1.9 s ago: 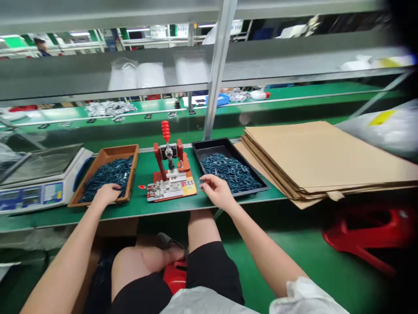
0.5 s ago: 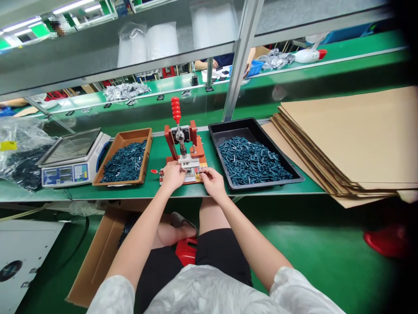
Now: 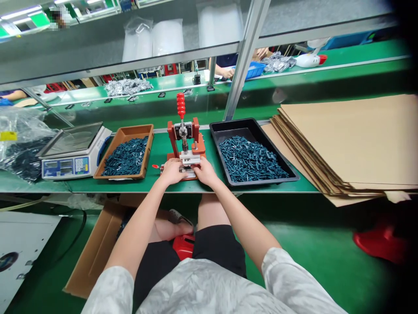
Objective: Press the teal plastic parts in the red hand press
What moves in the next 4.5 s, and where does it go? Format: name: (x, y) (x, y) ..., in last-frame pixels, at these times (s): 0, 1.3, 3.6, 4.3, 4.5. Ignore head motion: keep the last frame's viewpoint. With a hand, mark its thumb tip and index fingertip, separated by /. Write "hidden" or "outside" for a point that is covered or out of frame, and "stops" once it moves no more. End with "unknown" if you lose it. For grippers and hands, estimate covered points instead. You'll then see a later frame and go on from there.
left hand: (187, 175)/(186, 167) (169, 133)/(165, 124) (115, 233)/(113, 231) unknown
right hand: (193, 166)/(189, 164) (192, 166)/(190, 164) (230, 162)/(229, 162) (233, 165)/(236, 165) (230, 162)/(231, 161)

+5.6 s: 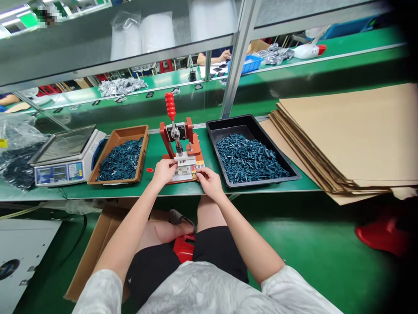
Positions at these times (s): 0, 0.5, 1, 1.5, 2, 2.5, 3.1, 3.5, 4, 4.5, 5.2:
red ribbed press lever: (170, 106) (170, 106) (170, 106) (170, 106) (170, 106) (175, 137) (169, 107) stops
teal plastic part: (197, 172) (196, 171) hidden hidden hidden hidden hidden hidden (170, 203) hidden hidden
left hand: (176, 166)/(179, 166) (182, 167)/(181, 165) (183, 174)/(182, 169) (177, 172)/(176, 166) (173, 160)/(169, 152) (181, 131)/(193, 125) (177, 110)/(168, 87) (166, 163)/(168, 162) (165, 201)/(169, 194) (118, 214)/(118, 210) (130, 172)/(124, 177)
right hand: (197, 174)/(195, 173) (196, 171)/(195, 169) (185, 169)/(182, 165) (187, 168)/(183, 165) (192, 169)/(186, 165) (190, 169)/(184, 165) (190, 168)/(186, 167) (185, 170)/(182, 164) (176, 200)/(170, 201) (226, 168)/(225, 167) (229, 162)/(227, 162)

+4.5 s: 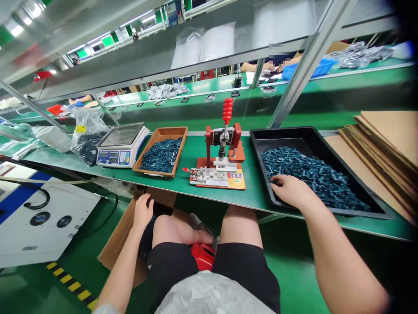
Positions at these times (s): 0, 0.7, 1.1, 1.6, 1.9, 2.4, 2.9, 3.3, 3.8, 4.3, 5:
teal plastic part: hidden hidden (273, 171) (239, 181) (238, 177) (235, 177) hidden hidden hidden hidden hidden
teal plastic part: hidden hidden hidden (192, 167) (206, 167) hidden hidden hidden hidden hidden hidden
left hand: (152, 200)/(152, 196) (166, 166)/(161, 169) (162, 162)/(161, 165) (196, 170)/(196, 167) (206, 167)/(208, 169) (217, 171)/(217, 171) (220, 177)/(218, 172) (219, 179)/(218, 173) (215, 163)/(211, 155) (232, 110)/(229, 93) (228, 123)/(219, 102)
right hand: (272, 181)/(270, 180) (278, 175)/(275, 175) (268, 175)/(267, 168) (241, 182)/(235, 182) (240, 179)/(236, 177) (239, 180)/(234, 178) (229, 175)/(226, 173) (225, 174)/(219, 169) (227, 172)/(223, 168) (225, 173)/(222, 171) (228, 175)/(223, 173)

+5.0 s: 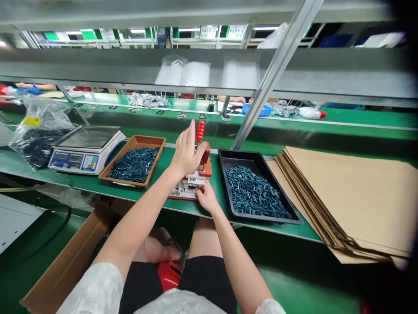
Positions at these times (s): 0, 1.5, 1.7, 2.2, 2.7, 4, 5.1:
teal plastic part: hidden hidden hidden hidden (128, 169) (180, 188) hidden
teal plastic part: hidden hidden hidden hidden (238, 187) (205, 197) (206, 189)
left hand: (200, 143)/(194, 123) (125, 188)/(125, 188) (140, 179)/(133, 181) (138, 176)/(134, 176) (135, 171)/(134, 168) (180, 189)/(181, 189) (187, 183)/(188, 181)
right hand: (198, 188)/(194, 185) (231, 195)/(230, 196) (233, 195)/(230, 197) (237, 195)/(236, 194) (240, 191)/(235, 188) (206, 199)/(203, 197) (206, 190)/(205, 190)

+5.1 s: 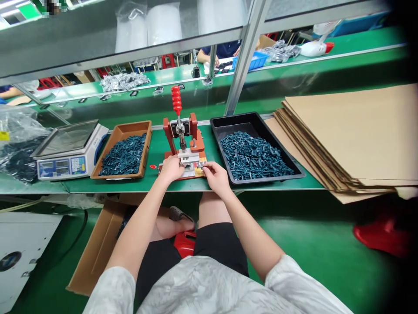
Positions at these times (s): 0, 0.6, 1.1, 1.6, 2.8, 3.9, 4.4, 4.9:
red ribbed press lever: (177, 99) (177, 99) (177, 99) (177, 99) (185, 117) (176, 100) stops
teal plastic part: (202, 166) hidden hidden hidden hidden hidden (135, 228) hidden
left hand: (183, 163)/(184, 162) (186, 171)/(187, 163) (186, 170)/(184, 166) (158, 152)/(158, 146) (199, 106)/(198, 96) (157, 170)/(150, 166) (132, 224)/(140, 221) (133, 166)/(129, 171)
right hand: (202, 167)/(202, 166) (190, 165)/(185, 162) (190, 165)/(185, 163) (190, 165)/(186, 162) (195, 165)/(189, 162) (192, 165)/(188, 163) (190, 205)/(184, 199) unknown

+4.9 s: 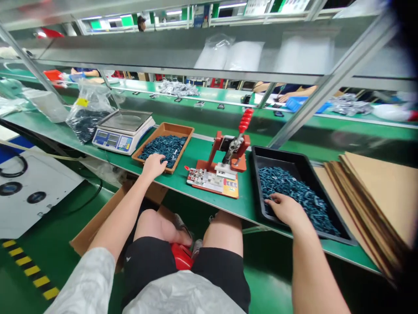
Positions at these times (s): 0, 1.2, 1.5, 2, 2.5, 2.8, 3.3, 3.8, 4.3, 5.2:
teal plastic part: hidden (191, 165) (208, 174) hidden hidden hidden hidden hidden hidden hidden
left hand: (169, 159)/(163, 162) (191, 166)/(192, 161) (209, 177)/(209, 175) (215, 176)/(217, 174) unknown

